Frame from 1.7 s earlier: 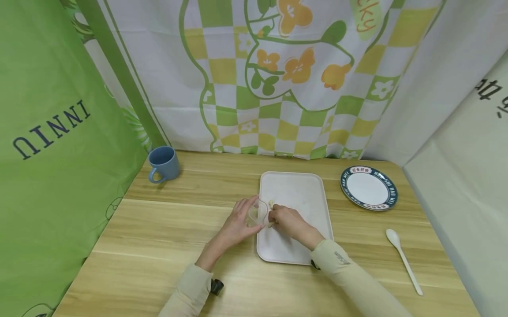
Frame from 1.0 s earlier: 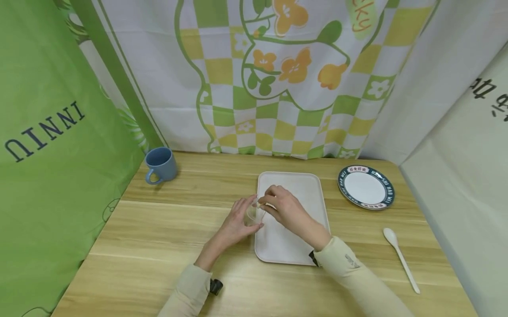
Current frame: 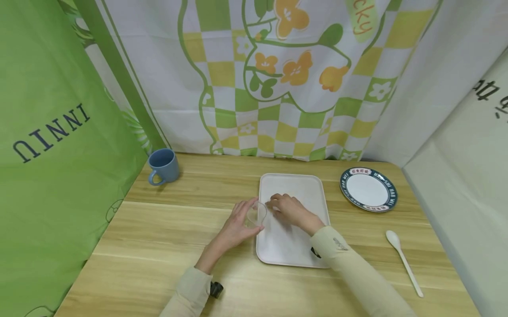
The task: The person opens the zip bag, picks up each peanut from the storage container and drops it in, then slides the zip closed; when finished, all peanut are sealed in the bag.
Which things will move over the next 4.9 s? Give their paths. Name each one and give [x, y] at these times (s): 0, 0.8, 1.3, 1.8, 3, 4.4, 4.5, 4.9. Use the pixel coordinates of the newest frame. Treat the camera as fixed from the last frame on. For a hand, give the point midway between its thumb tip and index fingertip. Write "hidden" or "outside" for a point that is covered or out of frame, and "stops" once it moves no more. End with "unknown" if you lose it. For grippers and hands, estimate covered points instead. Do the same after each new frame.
pale peanut: [275, 208] [286, 202] [262, 207] hidden hidden hidden hidden hidden
left hand: [264, 212] [265, 212] [265, 212] [266, 211] [265, 211] [246, 205] [247, 206] [251, 207]
right hand: [273, 207] [282, 202] [266, 205] [264, 210] [267, 222] [276, 212] [277, 210] [275, 206]

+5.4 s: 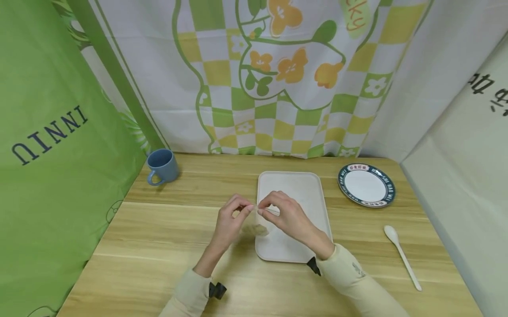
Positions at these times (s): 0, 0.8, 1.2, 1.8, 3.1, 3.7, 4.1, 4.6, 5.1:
right hand: [263, 210] [263, 211] [263, 212] [266, 211] [265, 211] [269, 210] [271, 209] [273, 208] [276, 206]

